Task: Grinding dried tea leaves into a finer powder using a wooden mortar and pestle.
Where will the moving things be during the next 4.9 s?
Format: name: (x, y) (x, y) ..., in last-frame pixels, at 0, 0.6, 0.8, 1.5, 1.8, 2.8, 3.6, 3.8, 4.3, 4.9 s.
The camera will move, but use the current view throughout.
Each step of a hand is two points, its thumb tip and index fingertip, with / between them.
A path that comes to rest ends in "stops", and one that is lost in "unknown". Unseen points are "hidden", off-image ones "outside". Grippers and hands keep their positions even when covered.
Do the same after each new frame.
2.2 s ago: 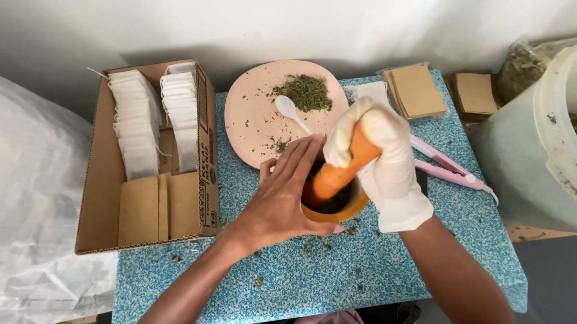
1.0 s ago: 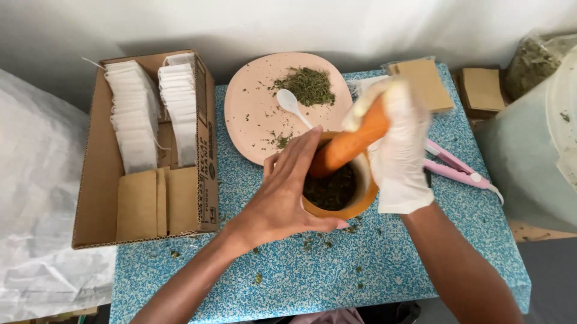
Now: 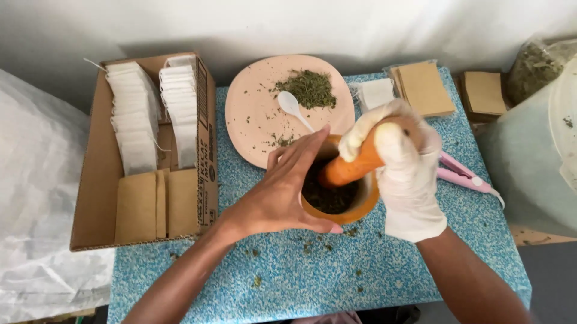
orange wooden pestle: (361, 157) (369, 148) (363, 153) (354, 160) (355, 162) (360, 162) (358, 162) (350, 156) (371, 168) (359, 165)
left hand: (340, 235)/(327, 128) (350, 239)/(324, 141) (334, 244)/(333, 137) (342, 239)/(319, 137) (331, 239)/(323, 135) (347, 232)/(306, 139) (333, 240)/(312, 133) (338, 237)/(306, 133) (339, 232)/(311, 130) (349, 235)/(308, 139)
right hand: (383, 131)/(369, 125) (394, 113)/(378, 111) (352, 119)/(352, 126) (344, 146)/(343, 154) (334, 154)/(334, 156) (375, 113)/(355, 135) (375, 141)/(354, 140) (359, 126)/(347, 129) (388, 136)/(370, 144) (369, 140)/(348, 154)

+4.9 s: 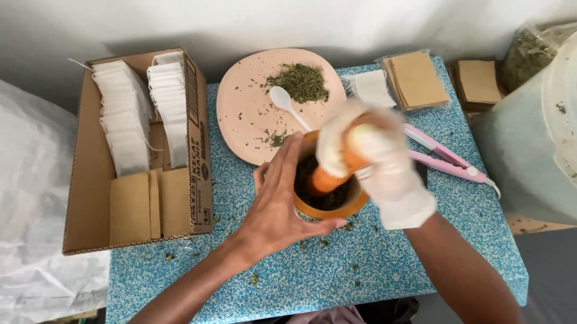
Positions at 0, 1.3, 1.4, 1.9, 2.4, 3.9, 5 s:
orange wooden pestle: (344, 160) (368, 157) (350, 159) (333, 154) (353, 152) (331, 164) (347, 145)
left hand: (343, 231)/(299, 136) (332, 234)/(312, 129) (334, 235)/(312, 129) (337, 232)/(314, 134) (337, 235)/(310, 133) (332, 238)/(315, 131) (330, 238)/(315, 131)
right hand: (352, 134)/(335, 149) (384, 142)/(358, 142) (354, 144)/(342, 142) (347, 129)/(333, 126) (359, 143)/(346, 141) (331, 120)/(321, 162) (338, 105)/(336, 128)

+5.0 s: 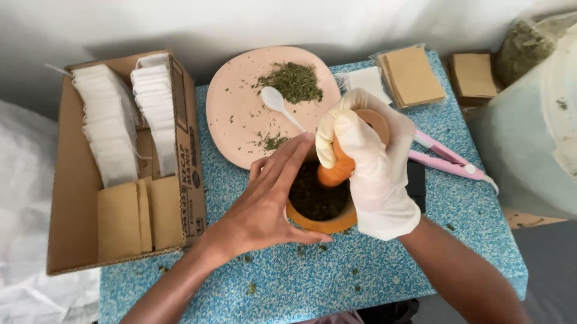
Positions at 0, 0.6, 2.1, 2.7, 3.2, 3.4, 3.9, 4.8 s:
orange wooden pestle: (345, 155) (329, 171) (349, 187) (331, 170) (330, 148) (337, 165) (331, 146) (347, 175)
right hand: (334, 113)/(333, 136) (337, 139)/(322, 161) (345, 160)/(331, 185) (356, 105)/(322, 139) (367, 73)/(335, 109) (366, 95)/(347, 113) (364, 70)/(332, 105) (361, 118)/(341, 149)

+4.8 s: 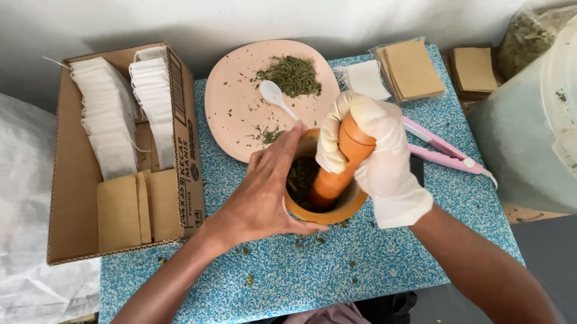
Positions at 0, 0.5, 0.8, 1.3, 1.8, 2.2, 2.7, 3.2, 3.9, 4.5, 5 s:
orange wooden pestle: (343, 164) (329, 145) (326, 156) (327, 160) (330, 145) (353, 161) (341, 159) (340, 135) (331, 137) (330, 126) (312, 147)
left hand: (324, 237)/(298, 124) (326, 238)/(299, 125) (326, 236)/(300, 130) (327, 236)/(300, 127) (326, 235)/(302, 128) (323, 235)/(301, 130) (325, 234)/(301, 128) (326, 234)/(300, 127) (327, 235)/(301, 127) (325, 237)/(300, 128) (326, 236)/(304, 137)
right hand: (356, 106)/(337, 138) (347, 72)/(329, 117) (303, 144)/(318, 180) (324, 106)/(316, 154) (347, 113)/(318, 133) (368, 123)/(344, 147) (373, 102)/(341, 130) (389, 69)/(350, 102) (364, 57)/(336, 96) (388, 38)/(337, 87) (301, 109)/(292, 149)

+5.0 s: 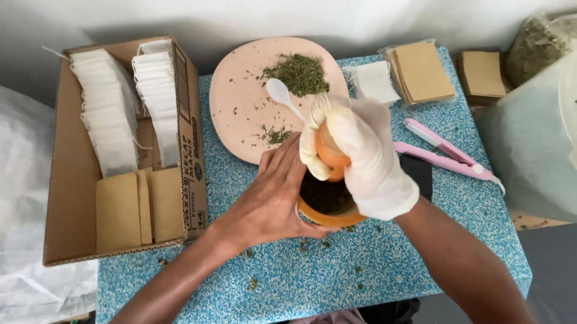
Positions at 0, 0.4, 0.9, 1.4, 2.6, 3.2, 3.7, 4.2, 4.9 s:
orange wooden pestle: (334, 151) (361, 155) (365, 132) (366, 136) (342, 156) (361, 156) (354, 155) (359, 159) (379, 160)
left hand: (335, 241)/(316, 138) (335, 241)/(311, 127) (333, 240)/(313, 128) (334, 239)/(312, 130) (333, 238)/(314, 140) (333, 241)/(311, 128) stops
right hand: (330, 110)/(310, 152) (406, 76)/(359, 131) (437, 65)/(383, 92) (417, 77)/(364, 113) (334, 113)/(318, 163) (387, 85)/(356, 123) (375, 70)/(351, 103) (359, 122)/(336, 149) (422, 102)/(384, 130)

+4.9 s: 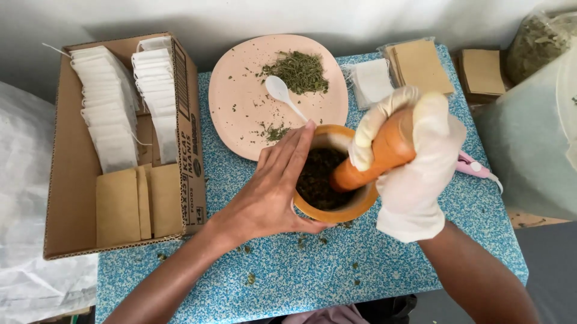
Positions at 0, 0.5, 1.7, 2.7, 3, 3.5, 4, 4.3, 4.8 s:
orange wooden pestle: (374, 156) (345, 145) (342, 142) (382, 155) (405, 159) (363, 155) (362, 134) (348, 149) (402, 142)
right hand: (417, 98)/(380, 126) (390, 66)/(349, 113) (388, 67)/(347, 93) (426, 113)/(380, 125) (424, 159)/(397, 151) (416, 93)/(363, 123) (431, 79)/(366, 96) (390, 89)/(338, 146) (515, 98)/(401, 137)

